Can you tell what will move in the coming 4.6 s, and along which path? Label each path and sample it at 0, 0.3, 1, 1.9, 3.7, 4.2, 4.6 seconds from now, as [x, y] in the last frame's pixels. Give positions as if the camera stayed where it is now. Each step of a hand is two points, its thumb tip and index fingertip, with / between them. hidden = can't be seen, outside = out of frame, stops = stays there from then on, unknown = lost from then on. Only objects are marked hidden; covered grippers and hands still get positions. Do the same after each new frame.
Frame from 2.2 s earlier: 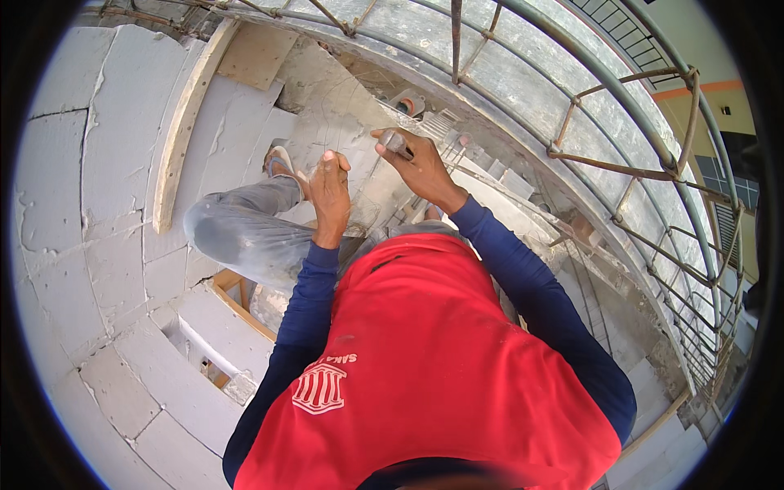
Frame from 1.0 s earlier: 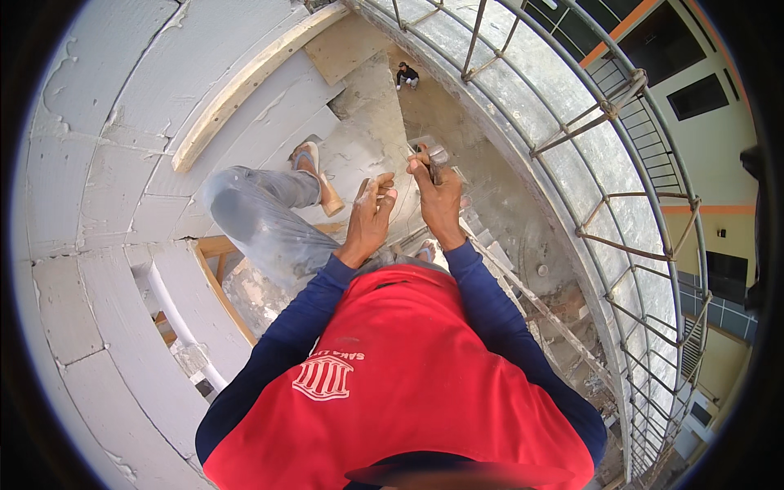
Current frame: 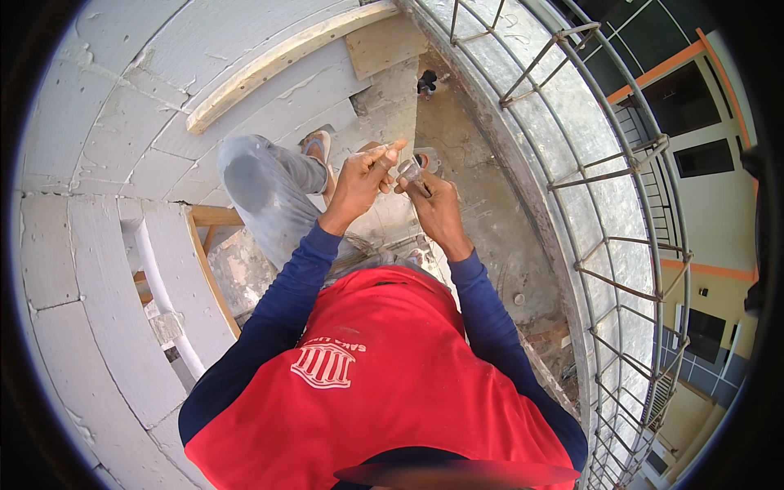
steel pincers: [415, 179] [410, 180] [383, 233] [414, 252] [363, 244] [500, 293] [693, 419]
bundle of tie wire: hidden hidden hidden [328, 271] [326, 257] [426, 243] hidden
thin piece of tie wire: [397, 169] [389, 177] hidden [179, 100] hidden hidden hidden
left hand: [394, 149]/[402, 143] [386, 149]/[402, 160] [264, 91]/[284, 97] [183, 102]/[202, 105] [310, 276]/[287, 273] [303, 201]/[287, 205] unknown
right hand: [407, 187]/[406, 184] [397, 187]/[398, 194] [377, 245]/[377, 251] [410, 258]/[407, 248] [356, 262]/[366, 240] [478, 300]/[500, 272] [686, 367]/[688, 361]

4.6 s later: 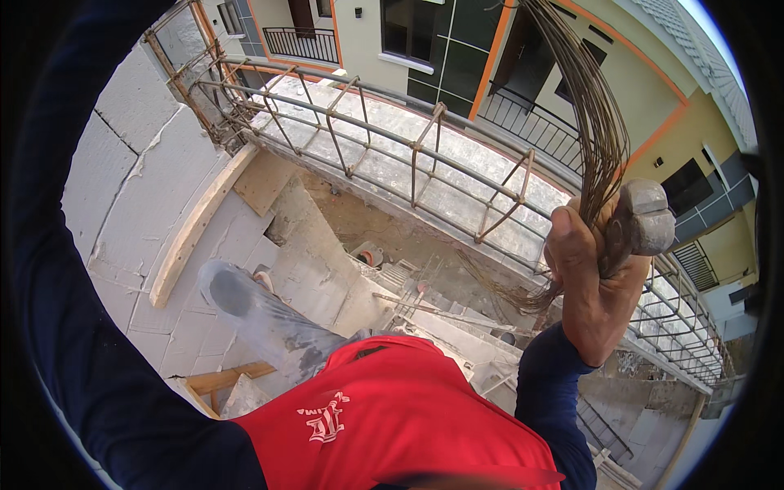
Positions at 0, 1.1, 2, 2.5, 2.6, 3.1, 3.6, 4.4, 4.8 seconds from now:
steel pincers: [632, 228] [526, 110] [619, 159] [570, 197] [563, 196] [547, 187] [559, 198] hidden hidden
bundle of tie wire: [603, 141] [455, 146] [455, 146] [455, 146] [455, 146] [455, 146] [455, 146] hidden hidden
right hand: [556, 211]/[568, 206] [525, 119]/[552, 133] [612, 169]/[617, 170] [564, 204]/[586, 203] [558, 206]/[579, 204] [548, 203]/[564, 204] [551, 206]/[565, 223] unknown

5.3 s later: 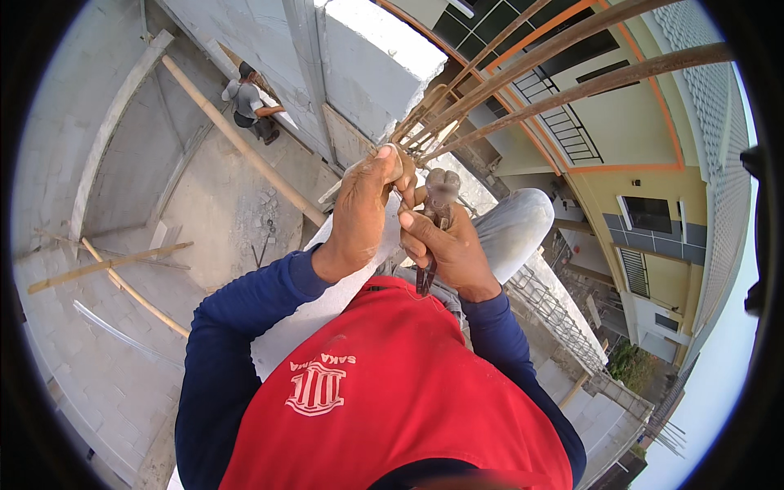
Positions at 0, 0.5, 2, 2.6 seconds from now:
steel pincers: [436, 220] [410, 256] [303, 295] [303, 295]
thin piece of tie wire: [402, 208] [373, 241] [358, 235] [440, 175]
left hand: [381, 146]/[394, 184] [320, 141]/[312, 192] [264, 106]/[254, 173] [448, 179]/[419, 219]
right hand: [406, 215]/[400, 216] [383, 261]/[378, 269] [405, 229]/[366, 279] [431, 254]/[416, 237]

